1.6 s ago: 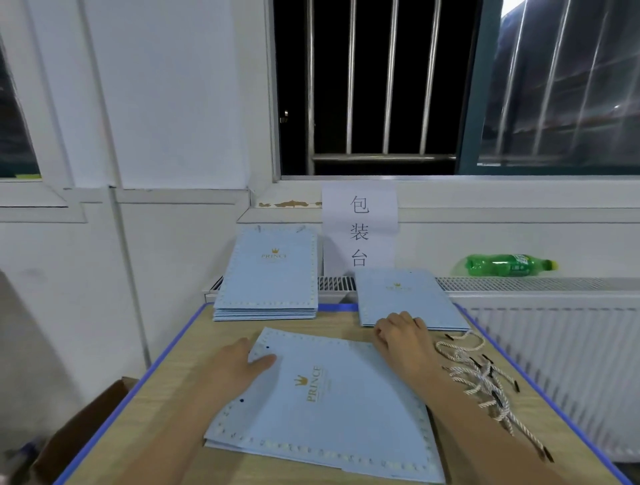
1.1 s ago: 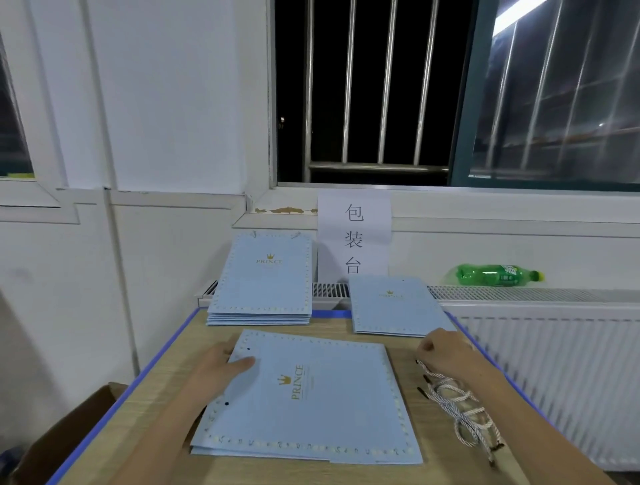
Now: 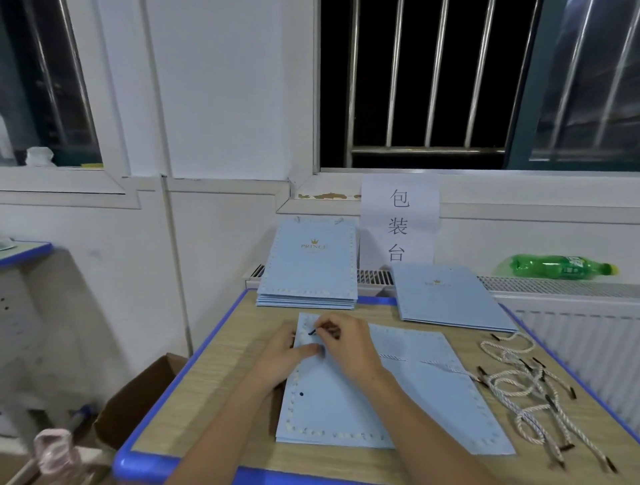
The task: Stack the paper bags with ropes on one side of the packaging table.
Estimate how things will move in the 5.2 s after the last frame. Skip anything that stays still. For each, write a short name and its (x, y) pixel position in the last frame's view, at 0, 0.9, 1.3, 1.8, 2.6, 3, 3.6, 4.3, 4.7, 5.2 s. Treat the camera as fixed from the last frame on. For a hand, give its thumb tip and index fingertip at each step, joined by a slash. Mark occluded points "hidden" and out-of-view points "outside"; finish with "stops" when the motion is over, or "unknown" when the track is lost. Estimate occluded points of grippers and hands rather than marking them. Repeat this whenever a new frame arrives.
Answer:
light blue PRINCE paper bag: (388, 385) (394, 391) (396, 391) (400, 392) (398, 389) (369, 372) (378, 368) (384, 360) (393, 358) (388, 355)
white twisted rope with black tips: (402, 359) (402, 369) (401, 370) (402, 367) (401, 365) (355, 328) (360, 331) (342, 329) (353, 328) (352, 329)
left hand: (321, 348)/(318, 331) (313, 342)/(327, 343) (313, 344)/(320, 350) (309, 336)/(300, 351) (317, 335)/(292, 357) (300, 327)/(310, 337) (304, 326)/(306, 345) (309, 365)/(316, 358) (315, 381)/(323, 362) (309, 367)/(318, 354)
right hand: (322, 329)/(313, 327) (322, 330)/(311, 328) (322, 334)/(310, 329) (321, 336)/(321, 340) (330, 322)/(327, 332) (399, 329)/(404, 341) (386, 357)/(389, 365) (333, 347)/(318, 348) (330, 349)/(327, 348) (319, 353)/(312, 352)

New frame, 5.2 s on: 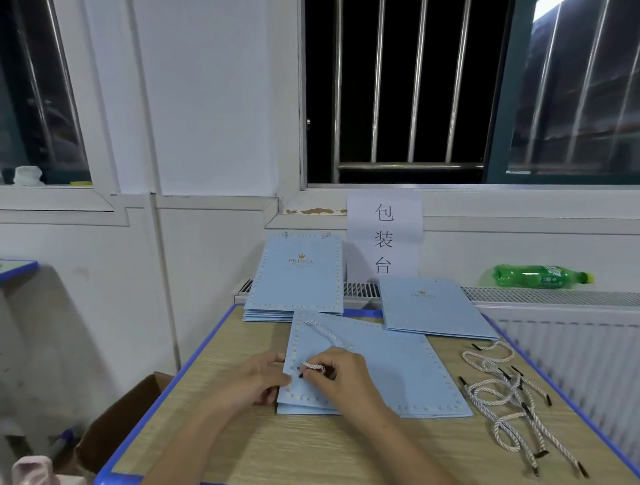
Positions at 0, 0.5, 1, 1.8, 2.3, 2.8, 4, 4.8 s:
white twisted rope with black tips: (335, 342) (334, 339) (334, 339) (335, 339) (335, 340) (333, 342) (312, 349) (280, 348)
left hand: (292, 381)/(302, 368) (292, 377)/(304, 366) (292, 382)/(305, 367) (288, 363)/(302, 363) (292, 377)/(303, 366) (288, 369)/(300, 357) (322, 351)/(326, 351) (271, 363)/(281, 336)
right hand: (302, 367)/(296, 367) (310, 360)/(303, 359) (306, 358)/(298, 362) (300, 361)/(297, 367) (304, 367)/(298, 364) (304, 373)/(301, 370) (327, 333)/(321, 345) (278, 385)/(298, 352)

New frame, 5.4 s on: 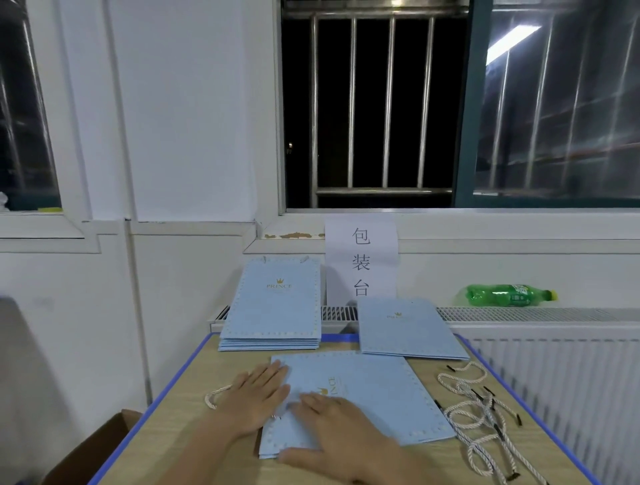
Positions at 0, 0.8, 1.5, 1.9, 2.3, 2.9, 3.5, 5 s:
light blue PRINCE paper bag: (352, 402) (321, 348) (343, 412) (338, 420) (337, 433) (341, 425) (347, 429) (346, 449)
white twisted rope with black tips: (209, 399) (236, 385) (209, 383) (272, 358) (284, 354) stops
white twisted rope with black tips: (473, 380) (473, 380) (473, 380) (473, 380) (473, 380) (473, 380) (477, 396) (327, 430)
left hand: (288, 385)/(281, 360) (275, 345)/(270, 334) (246, 346)/(227, 358) (279, 360)/(268, 362) (326, 393)/(306, 366) (296, 383)/(283, 356) (307, 383)/(286, 359) (312, 386)/(306, 370)
right hand: (280, 453)/(288, 392) (331, 325)/(353, 348) (356, 357)/(372, 363) (383, 392)/(379, 388) (350, 394)/(357, 386) (376, 380)/(382, 377) (429, 373)/(420, 379) (311, 379)/(303, 376)

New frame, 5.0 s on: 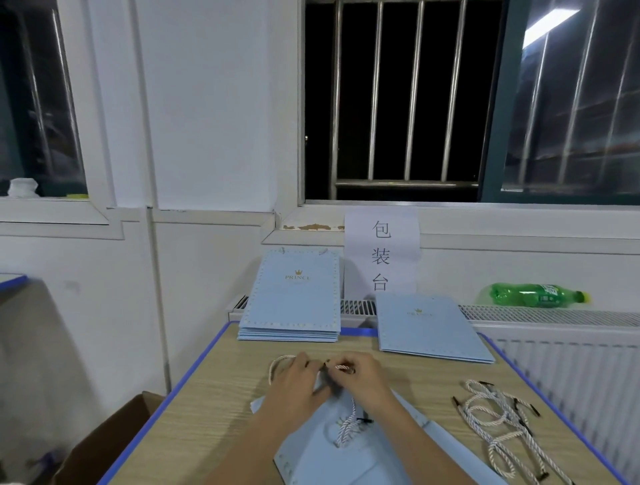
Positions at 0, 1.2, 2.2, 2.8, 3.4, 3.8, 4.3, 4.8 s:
light blue PRINCE paper bag: (365, 445) (375, 438) (373, 462) (391, 476) (399, 470) stops
white twisted rope with black tips: (349, 425) (360, 436) (355, 439) (396, 454) (394, 447) stops
left hand: (332, 379)/(325, 363) (325, 380)/(320, 379) (318, 390)/(322, 382) (313, 376)/(327, 398) (346, 375)/(337, 388) (338, 379)/(342, 386) (342, 374)/(335, 389) (343, 374)/(337, 393)
right hand: (331, 372)/(323, 369) (345, 373)/(342, 370) (340, 370)/(332, 371) (340, 393)/(340, 369) (340, 385)/(346, 371) (341, 385)/(348, 371) (340, 382)/(345, 368) (337, 382)/(340, 365)

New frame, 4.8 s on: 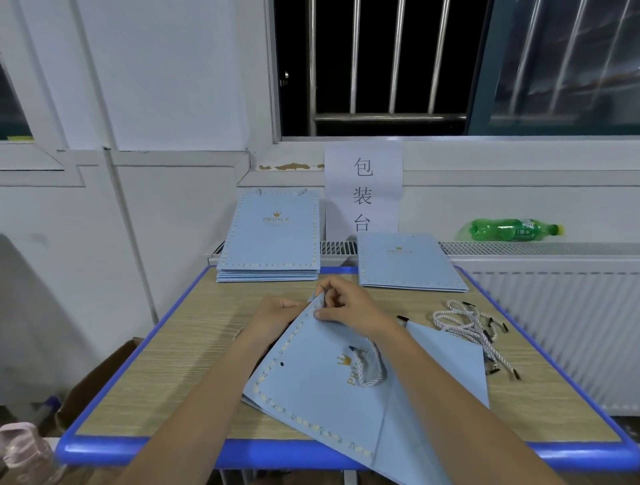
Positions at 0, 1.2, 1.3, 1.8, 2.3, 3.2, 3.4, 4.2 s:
light blue PRINCE paper bag: (372, 386) (370, 387) (371, 387) (369, 388) (370, 385) (333, 334) (335, 334) (347, 334)
white twisted rope with black tips: (368, 367) (367, 372) (367, 372) (365, 373) (361, 364) (327, 317) (329, 318) (312, 313)
left hand: (320, 306)/(315, 324) (322, 308)/(307, 323) (321, 308)/(312, 321) (314, 303)/(313, 321) (316, 314)/(302, 333) (269, 288)/(265, 291) (272, 290)/(274, 299) (295, 317)/(285, 292)
right hand: (315, 314)/(318, 299) (319, 316)/(309, 301) (318, 315)/(306, 301) (322, 316)/(308, 303) (331, 293)/(327, 273) (345, 337)/(356, 344) (340, 338)/(346, 348) (308, 325)/(312, 271)

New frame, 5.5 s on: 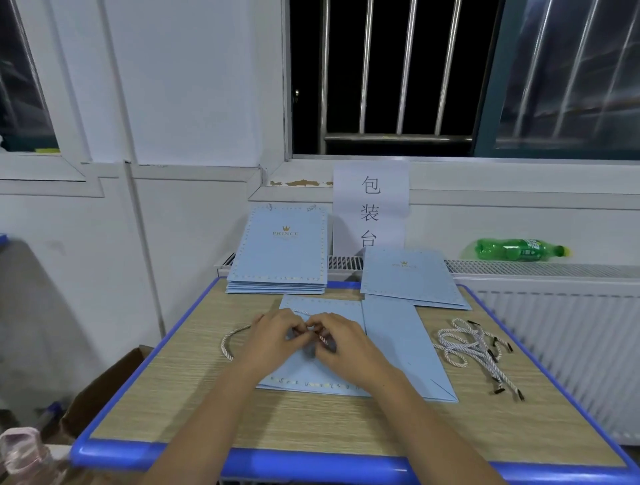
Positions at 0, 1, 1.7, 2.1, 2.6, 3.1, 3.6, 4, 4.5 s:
white twisted rope with black tips: (312, 326) (324, 318) (324, 316) stops
left hand: (313, 332)/(308, 339) (290, 339)/(293, 344) (277, 333)/(279, 346) (282, 339)/(292, 339) (280, 342)/(295, 335) (278, 346)/(295, 339) (279, 342)/(290, 331) stops
right hand: (316, 336)/(304, 320) (291, 344)/(281, 340) (292, 334)/(277, 332) (296, 334)/(284, 334) (297, 334)/(279, 332) (297, 329)/(284, 327) (295, 328)/(277, 328) (289, 327)/(277, 328) (289, 327)/(276, 327)

